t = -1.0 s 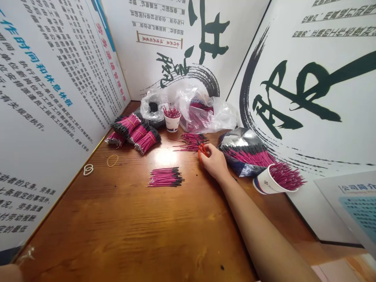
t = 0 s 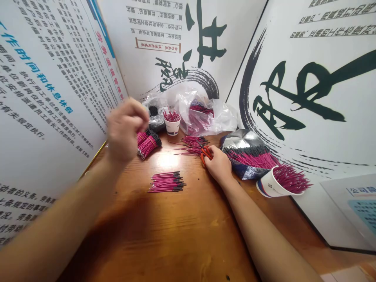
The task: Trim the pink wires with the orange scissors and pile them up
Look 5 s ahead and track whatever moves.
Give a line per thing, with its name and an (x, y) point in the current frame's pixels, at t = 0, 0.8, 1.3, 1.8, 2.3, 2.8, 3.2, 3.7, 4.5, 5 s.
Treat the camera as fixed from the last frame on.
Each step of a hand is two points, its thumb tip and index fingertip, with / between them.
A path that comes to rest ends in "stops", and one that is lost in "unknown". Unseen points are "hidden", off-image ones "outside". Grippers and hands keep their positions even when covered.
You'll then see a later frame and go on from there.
orange-handled scissors: (205, 154) (196, 154) (193, 156) (191, 157) (193, 155) (192, 162) (190, 164) (183, 164) stops
pink wire with black tip: hidden (188, 149) (184, 149) (185, 153) (186, 149) (181, 149) (181, 150) (170, 150) stops
left hand: (148, 122)/(155, 129) (182, 154)/(184, 150) (180, 153)/(179, 155) (184, 160)/(186, 159) (179, 157)/(184, 155) (177, 150)/(178, 150) (176, 152)/(178, 151) (165, 148)/(166, 152) (168, 151)/(169, 153) (168, 152)/(169, 155)
right hand: (206, 156)/(204, 153) (194, 158)/(195, 156) (193, 161)/(191, 157) (191, 163)/(189, 159) (191, 160)/(192, 158) (190, 165)/(192, 166) (189, 168)/(190, 169) (182, 169)/(182, 169) (182, 168)/(182, 168) (182, 168)/(183, 171)

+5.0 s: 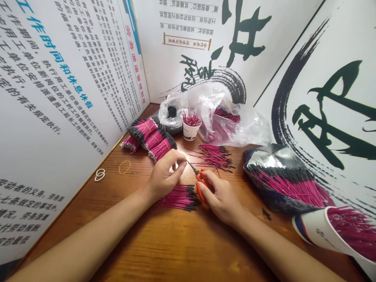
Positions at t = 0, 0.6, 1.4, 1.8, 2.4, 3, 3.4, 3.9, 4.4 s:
orange-handled scissors: (200, 178) (200, 177) (200, 176) (200, 177) (199, 177) (200, 177) (200, 176) (200, 177) (208, 174)
left hand: (185, 162)/(186, 166) (184, 162)/(186, 165) (184, 162)/(187, 165) (185, 162)/(186, 166) (185, 161)/(187, 165) (185, 162)/(187, 167) (185, 163)/(186, 167) (186, 163)/(185, 166) (188, 172)/(187, 175)
right hand: (198, 184)/(199, 186) (198, 184)/(199, 186) (198, 183)/(200, 187) (198, 184)/(200, 188) (198, 184)/(201, 187) (198, 184)/(201, 187) (198, 184)/(199, 185) (198, 184)/(199, 185) (205, 177)/(203, 181)

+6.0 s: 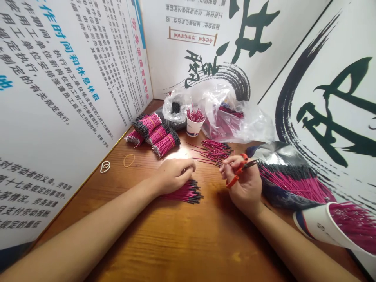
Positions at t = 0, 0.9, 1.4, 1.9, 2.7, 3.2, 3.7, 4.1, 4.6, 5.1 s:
orange-handled scissors: (240, 168) (213, 171) (214, 170) (210, 174) (213, 170) (211, 173) (214, 174) (209, 175) (206, 176) (206, 176)
pink wire with black tip: (216, 165) (198, 166) (199, 162) (198, 166) (200, 167) (202, 169) (203, 162) (200, 160) (198, 164) (198, 164)
left hand: (192, 169)/(193, 173) (185, 158)/(183, 166) (187, 157)/(187, 163) (189, 155)/(190, 162) (193, 164)/(191, 169) (196, 171)/(196, 174) (196, 166)/(198, 166) (191, 162)/(194, 163) stops
right hand: (225, 168)/(231, 170) (211, 176)/(211, 174) (210, 175)/(212, 175) (208, 178)/(209, 182) (209, 173)/(212, 177) (208, 177)/(213, 182) (208, 174)/(217, 182) (205, 178)/(209, 183) stops

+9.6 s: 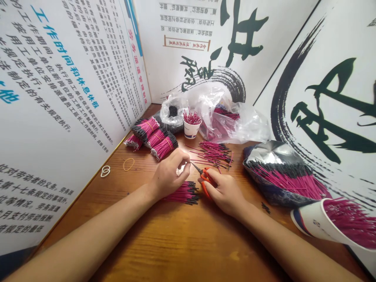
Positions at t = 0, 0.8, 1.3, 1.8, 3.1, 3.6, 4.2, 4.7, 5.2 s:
orange-handled scissors: (203, 175) (203, 176) (203, 176) (204, 175) (204, 175) (223, 167) (216, 165) (212, 167) (209, 171)
pink wire with black tip: hidden hidden hidden hidden hidden hidden (204, 165) (201, 167) (199, 172)
left hand: (188, 164)/(189, 165) (187, 164)/(188, 165) (187, 164)/(187, 166) (187, 164)/(187, 166) (187, 163)/(189, 163) (192, 175)/(193, 179) (189, 174)/(193, 176) (190, 172)/(193, 171) (191, 170)/(193, 168)
right hand: (203, 181)/(207, 186) (202, 181)/(208, 187) (202, 181)/(208, 186) (204, 180)/(209, 186) (204, 180)/(208, 186) (216, 165)/(220, 172) (217, 171)/(218, 170) (213, 174)/(214, 172) (210, 177)/(211, 174)

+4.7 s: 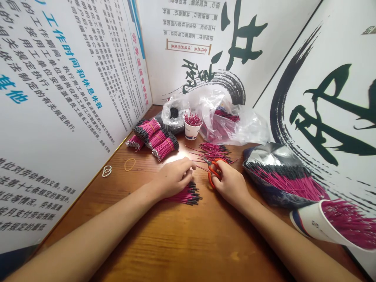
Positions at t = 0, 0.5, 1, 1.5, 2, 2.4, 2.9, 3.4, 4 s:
orange-handled scissors: (212, 168) (209, 172) (208, 171) (212, 170) (209, 173) (211, 172) (211, 176) stops
pink wire with black tip: (201, 168) (200, 173) (199, 174) (200, 169) (196, 172) (197, 170) (203, 178) (203, 178) (201, 170)
left hand: (190, 172)/(194, 172) (191, 171)/(193, 169) (189, 169)/(188, 173) (188, 165)/(188, 168) (185, 162)/(190, 165) (186, 163)/(191, 165) (198, 176)/(196, 177) (194, 173)/(196, 176) (197, 172)/(194, 175)
right hand: (213, 175)/(214, 173) (211, 177)/(211, 175) (210, 179)/(210, 177) (211, 177)/(212, 176) (209, 180)/(211, 181) (210, 178)/(212, 178) (206, 181)/(210, 182) (206, 181)/(206, 181) (204, 178)/(210, 183)

